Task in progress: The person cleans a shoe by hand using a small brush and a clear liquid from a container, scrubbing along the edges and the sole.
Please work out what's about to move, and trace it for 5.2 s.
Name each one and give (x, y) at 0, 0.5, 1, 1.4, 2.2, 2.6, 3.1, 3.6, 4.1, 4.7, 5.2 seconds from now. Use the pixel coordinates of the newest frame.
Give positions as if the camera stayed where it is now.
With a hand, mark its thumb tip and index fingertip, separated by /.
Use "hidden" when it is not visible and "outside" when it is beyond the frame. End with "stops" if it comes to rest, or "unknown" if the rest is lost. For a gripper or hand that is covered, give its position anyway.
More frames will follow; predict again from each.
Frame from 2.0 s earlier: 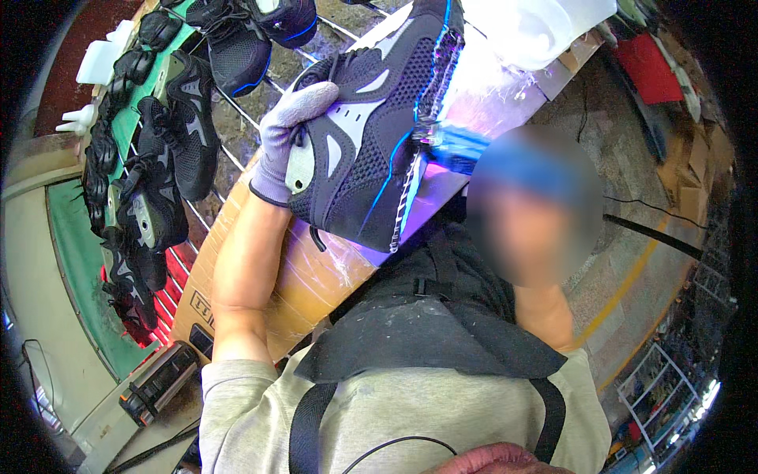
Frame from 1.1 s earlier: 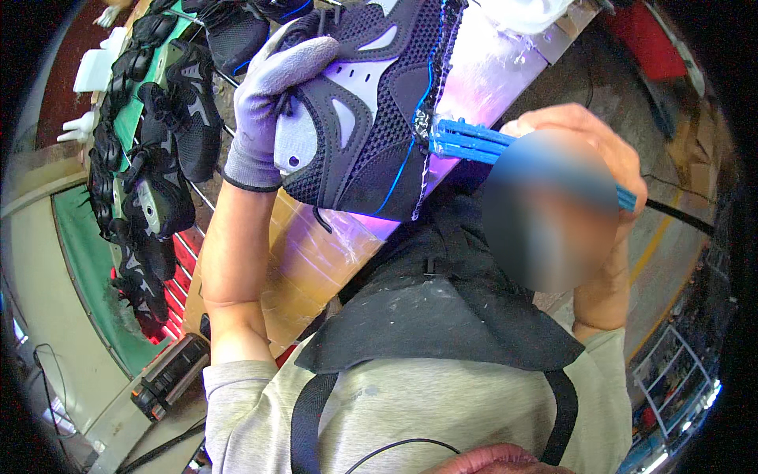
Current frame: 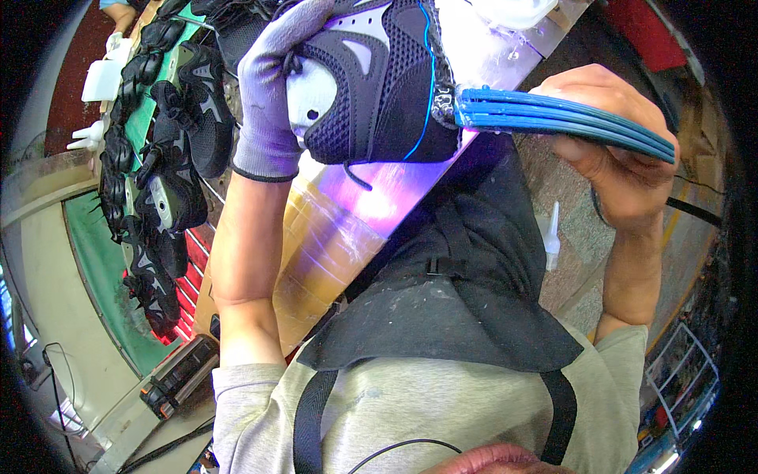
blue brush: (554, 116) (590, 125) (581, 123) (558, 106) (482, 33) (435, 230) (597, 110) (646, 88) (633, 56) (638, 49) (614, 52)
black and grey sneaker: (373, 77) (391, 39) (413, 9) outside (348, 123) (357, 109) outside outside outside outside outside
left hand: (287, 15)/outside outside outside outside (274, 103)/(320, 78) (272, 108)/(317, 78) outside unknown
right hand: (552, 151)/(547, 105) (594, 137)/(588, 75) (610, 121)/(581, 75) (586, 105)/(570, 74) (476, 48)/(467, 42) (438, 235)/(431, 212) (603, 131)/(594, 104) (653, 101)/(639, 90) (640, 64)/(627, 56) (648, 59)/(632, 49) (630, 70)/(610, 58)

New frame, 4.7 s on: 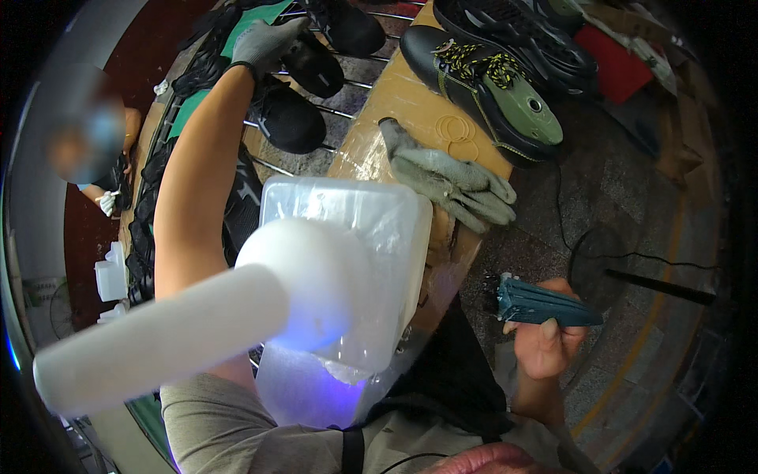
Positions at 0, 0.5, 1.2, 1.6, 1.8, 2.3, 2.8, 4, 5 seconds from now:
blue brush: (542, 303) (448, 391) (397, 459) (390, 433) (376, 364) (384, 316) (384, 358) (318, 426) (331, 422)
black and grey sneaker: hidden (162, 196) (187, 373) (225, 410) (207, 378) (243, 435) (283, 416) (284, 418) (290, 411)
left hand: (306, 23)/(275, 33) (166, 200)/(159, 179) (135, 391)/(134, 359) (194, 433)/(181, 390) (202, 409)/(197, 366) (246, 446)/(215, 408) (280, 425)/(261, 430) (282, 427)/(264, 438) (265, 436)/(257, 414)
right hand: (546, 329)/(534, 303) (456, 414)/(445, 393) (404, 469)/(398, 458) (387, 440)/(391, 423) (371, 373)/(383, 357) (383, 330)/(397, 314) (404, 377)/(395, 359) (325, 436)/(340, 444) (336, 432)/(336, 428)

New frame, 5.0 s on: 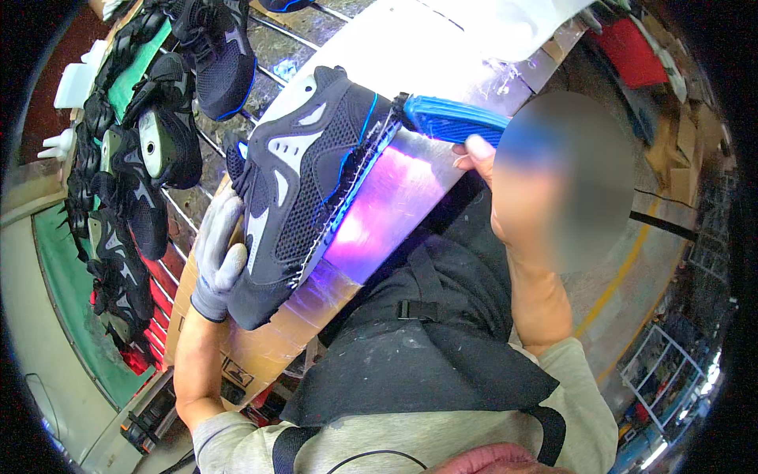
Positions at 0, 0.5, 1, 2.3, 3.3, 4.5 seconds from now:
blue brush: (468, 123) (465, 92) (447, 195) (407, 217) (449, 178) (438, 423)
black and grey sneaker: (306, 190) (314, 199) (308, 199) (317, 182) (316, 218) (299, 273)
left hand: (243, 248)/(237, 200) (255, 267)/(242, 214) (241, 258)/(234, 199) (274, 223)/(272, 198) (324, 253)/(289, 204) (323, 311)/(276, 236)
right hand: (462, 155)/(465, 144) (472, 102)/(467, 103) (435, 205)/(442, 187) (426, 237)/(431, 213) (463, 220)/(465, 199) (433, 425)/(452, 418)

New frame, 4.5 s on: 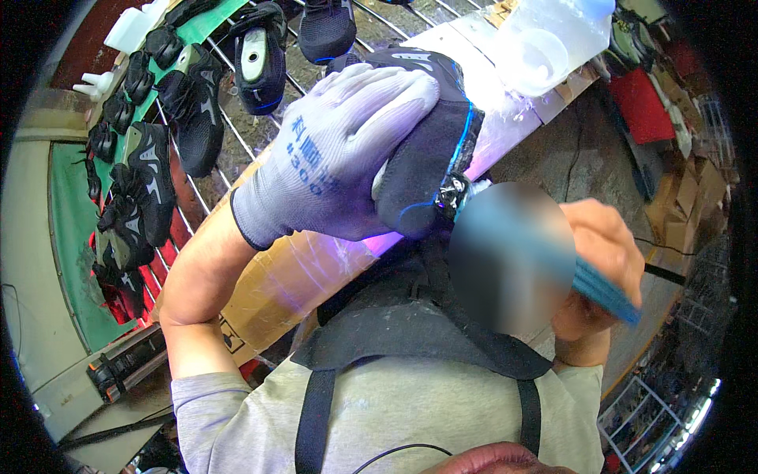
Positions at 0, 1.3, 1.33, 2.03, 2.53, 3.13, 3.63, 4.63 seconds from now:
blue brush: (539, 251) (649, 226) (653, 220) (577, 67) (566, 66) (562, 103) (554, 104) (527, 158)
black and grey sneaker: (424, 136) (526, 85) (528, 82) (317, 1) (366, 104) (385, 153) (383, 159) (372, 158)
left hand: (412, 198)/(440, 87) (473, 133)/(507, 67) (476, 124)/(506, 63) (193, 18)/outside (316, 99)/(354, 79) (318, 158)/(354, 106) (309, 172)/(350, 112) (330, 141)/(359, 98)
right hand: (531, 263)/(553, 232) (652, 237)/(675, 191) (654, 230)/(674, 181) (571, 72)/(574, 73) (567, 66)/(561, 71) (574, 113)/(559, 98) (566, 116)/(555, 102) (515, 181)/(527, 157)

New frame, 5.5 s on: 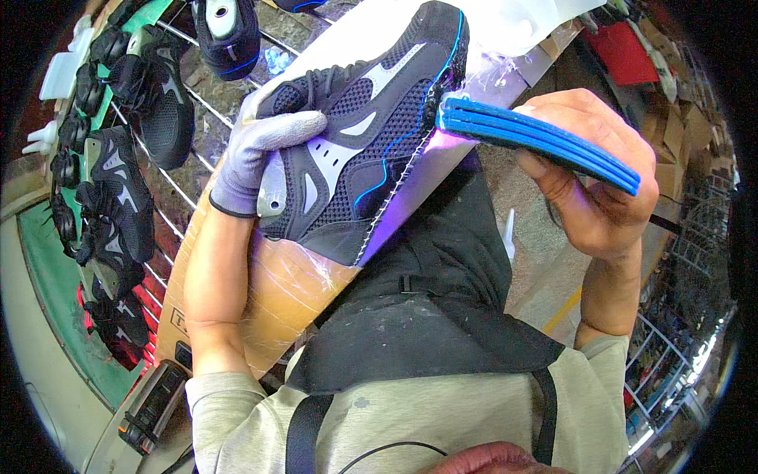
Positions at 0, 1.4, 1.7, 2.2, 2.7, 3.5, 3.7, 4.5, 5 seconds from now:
blue brush: (539, 135) (457, 213) (469, 220) (483, 168) (520, 224) (541, 183) (532, 193) (569, 282) (550, 256)
black and grey sneaker: (361, 136) (340, 157) (333, 153) (324, 130) (330, 140) (317, 160) (316, 153) (359, 97) (385, 42)
left hand: (316, 122)/(346, 72) (301, 120)/(328, 83) (301, 98)/(330, 77) (263, 75)/(333, 53) (262, 84)/(299, 68) (258, 73)/(329, 46) (244, 63)/(346, 38) outside outside
right hand: (525, 160)/(529, 121) (465, 212)/(453, 174) (474, 213)/(464, 177) (468, 190)/(479, 160) (498, 232)/(519, 207) (536, 219)/(547, 164) (519, 227)/(533, 177) (579, 277)/(596, 246) (578, 236)/(581, 242)

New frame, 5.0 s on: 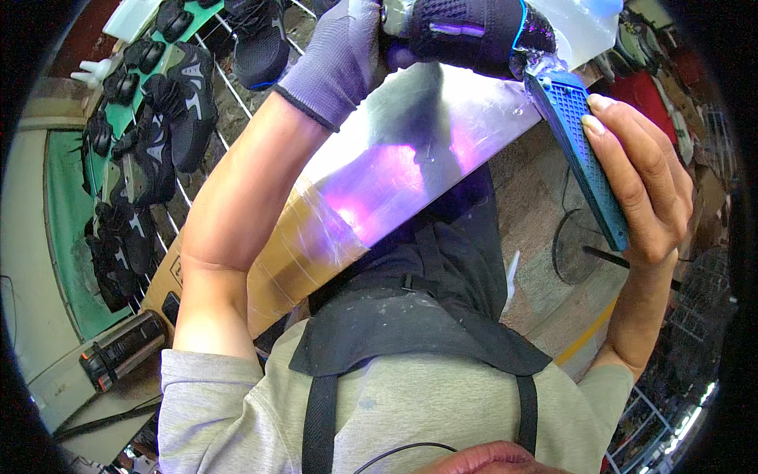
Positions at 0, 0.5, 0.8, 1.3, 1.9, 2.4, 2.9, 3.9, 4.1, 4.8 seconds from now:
blue brush: (580, 152) (566, 133) (582, 116) (532, 56) (547, 125) (625, 123) (619, 106) (577, 135) (515, 161) (478, 156)
black and grey sneaker: (468, 33) (460, 13) (450, 23) (382, 109) (365, 61) outside outside hidden hidden hidden
black and grey sneaker: (258, 41) (258, 41) (258, 41) (258, 41) (258, 41) (258, 41) (294, 22) outside outside (296, 106)
left hand: outside outside outside (324, 81)/(379, 74) (297, 27)/(338, 9) outside outside outside outside (257, 159)/(258, 65)
right hand: (597, 150)/(596, 117) (582, 131)/(577, 106) (584, 121)/(588, 99) (523, 65)/(513, 64) (541, 149)/(545, 135) (631, 136)/(618, 122) (619, 108)/(615, 103) (579, 148)/(570, 137) (517, 165)/(510, 162) (489, 161)/(473, 160)

